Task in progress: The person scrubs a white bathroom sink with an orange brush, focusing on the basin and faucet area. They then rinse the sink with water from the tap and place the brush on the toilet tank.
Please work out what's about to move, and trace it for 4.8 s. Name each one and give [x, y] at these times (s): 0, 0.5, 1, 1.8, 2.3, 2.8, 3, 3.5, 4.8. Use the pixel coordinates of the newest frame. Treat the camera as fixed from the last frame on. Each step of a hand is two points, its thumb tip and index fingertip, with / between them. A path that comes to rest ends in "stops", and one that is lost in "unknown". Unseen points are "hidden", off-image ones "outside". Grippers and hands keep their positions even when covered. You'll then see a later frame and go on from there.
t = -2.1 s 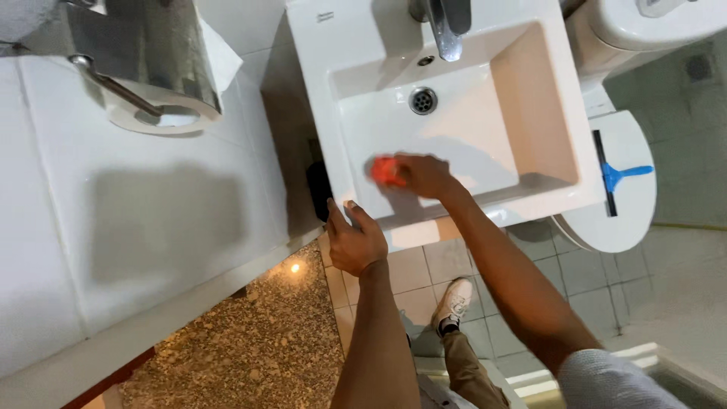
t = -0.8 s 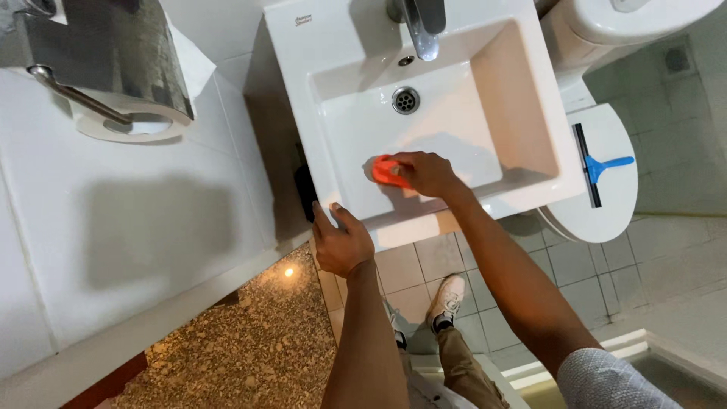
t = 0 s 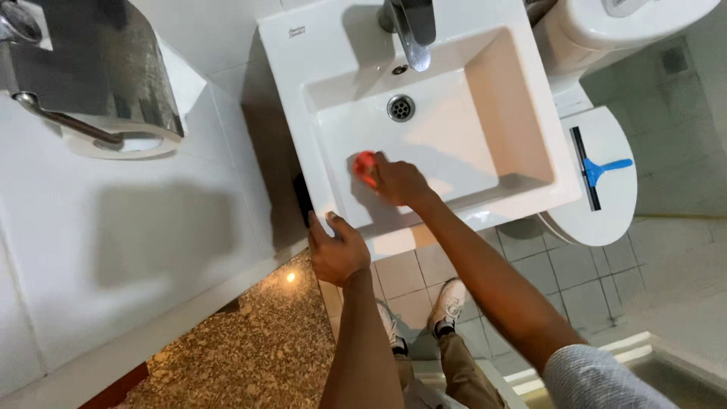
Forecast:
orange scrub brush: [369, 170] [374, 145] [378, 148] [403, 163] [424, 156] [421, 186] [422, 166] [418, 183] [467, 160]
left hand: [328, 216]/[312, 215] [332, 217]/[315, 216] [333, 217]/[316, 219] [344, 213]/[314, 216] stops
right hand: [375, 173]/[379, 166] [380, 159]/[376, 132] [390, 148]/[389, 122] [415, 161]/[405, 149] [428, 157]/[421, 147] [436, 182]/[422, 178] [437, 163]/[423, 154] [433, 178]/[425, 179] [483, 163]/[493, 126]

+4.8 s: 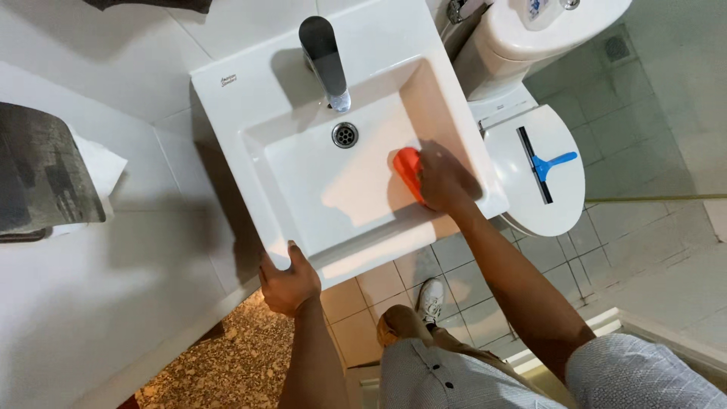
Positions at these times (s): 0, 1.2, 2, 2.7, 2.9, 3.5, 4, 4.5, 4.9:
orange scrub brush: [412, 176] [388, 159] [389, 145] [394, 131] [377, 140] [395, 134] [374, 130] [348, 155] [351, 150]
right hand: [427, 177]/[432, 142] [396, 145]/[392, 128] [386, 157]/[381, 149] [382, 141]/[382, 142] [382, 134]/[383, 133] [397, 134]/[397, 114] [376, 133]/[372, 114] [356, 148]/[352, 131] [357, 143]/[353, 127]

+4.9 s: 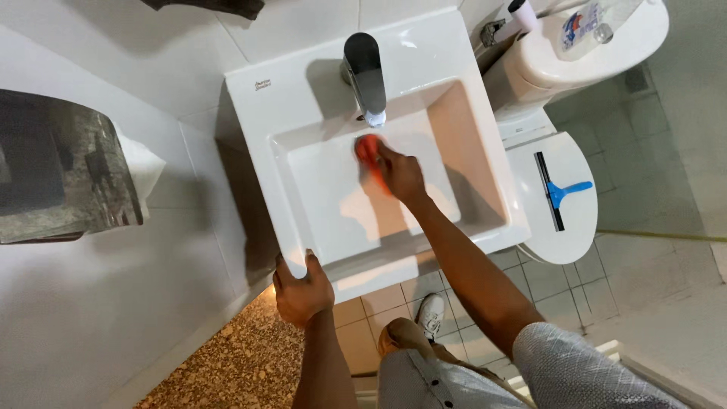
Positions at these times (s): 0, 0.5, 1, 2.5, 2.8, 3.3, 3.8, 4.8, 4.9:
orange scrub brush: [374, 162] [406, 154] [408, 157] [438, 175] [441, 172] [439, 165] [437, 156] [412, 136] [401, 142]
right hand: [382, 156]/[379, 140] [407, 152]/[404, 134] [419, 146]/[416, 129] [442, 195]/[439, 178] [455, 203]/[447, 165] [469, 164]/[450, 152] [442, 157]/[448, 132] [412, 146]/[417, 120] [399, 144]/[405, 124]

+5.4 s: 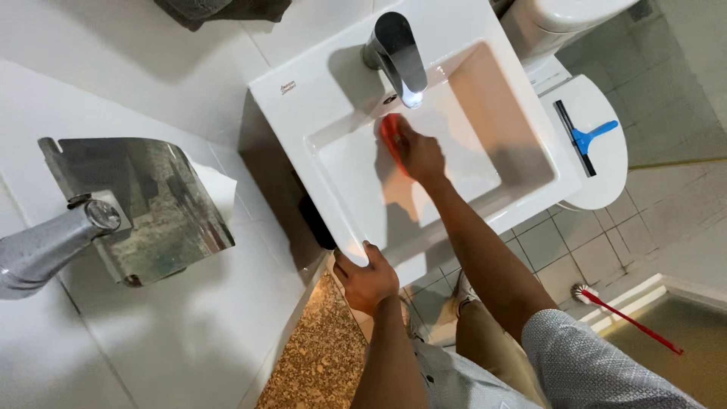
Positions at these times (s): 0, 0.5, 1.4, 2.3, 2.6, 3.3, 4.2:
orange scrub brush: [396, 144] [406, 136] [391, 148] [402, 139] [391, 143] [357, 160] [387, 149]
right hand: [401, 131]/[404, 112] [404, 135]/[405, 111] [401, 134]/[401, 116] [400, 136]/[399, 121] [389, 143]/[390, 125] [354, 157]/[355, 140] [385, 144]/[384, 129]

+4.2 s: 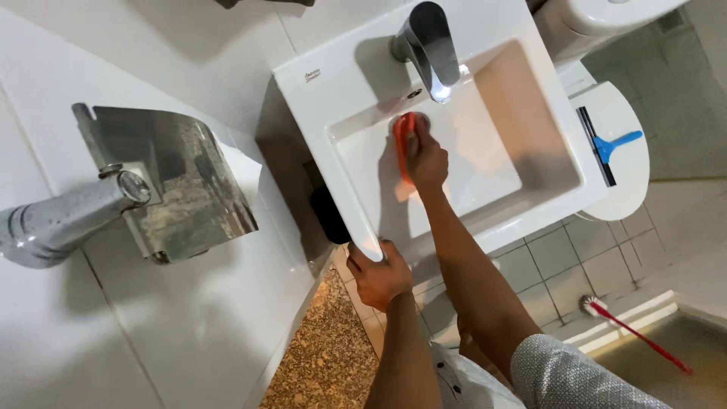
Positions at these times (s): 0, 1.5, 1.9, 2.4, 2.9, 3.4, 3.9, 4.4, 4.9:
orange scrub brush: [406, 147] [389, 167] [390, 184] [392, 180] [418, 158] [393, 198] [392, 183] [401, 214] [412, 231]
left hand: [381, 243]/[351, 244] [382, 243]/[351, 246] [383, 245]/[351, 247] [383, 245]/[351, 248] [383, 243]/[349, 244] [373, 246]/[350, 245] [372, 248]/[349, 245] stops
right hand: [405, 142]/[404, 126] [395, 159]/[392, 144] [393, 174]/[387, 154] [398, 175]/[390, 159] [411, 159]/[410, 149] [400, 186]/[394, 179] [397, 191]/[393, 185] [404, 213]/[395, 209] [413, 227]/[402, 223]

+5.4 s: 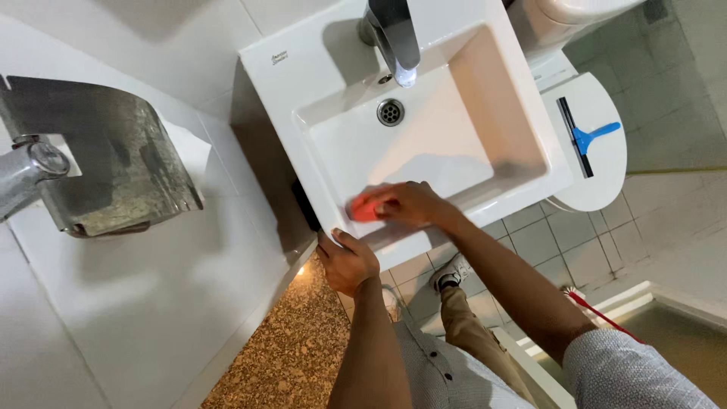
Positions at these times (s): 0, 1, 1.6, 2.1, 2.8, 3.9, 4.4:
orange scrub brush: [373, 204] [400, 145] [418, 157] [421, 139] [393, 163] [418, 176] [413, 193]
right hand: [374, 217]/[366, 214] [401, 149]/[402, 127] [424, 146]/[423, 125] [419, 138]/[416, 122] [403, 151]/[397, 132] [419, 178]/[424, 151] [402, 201]/[396, 200]

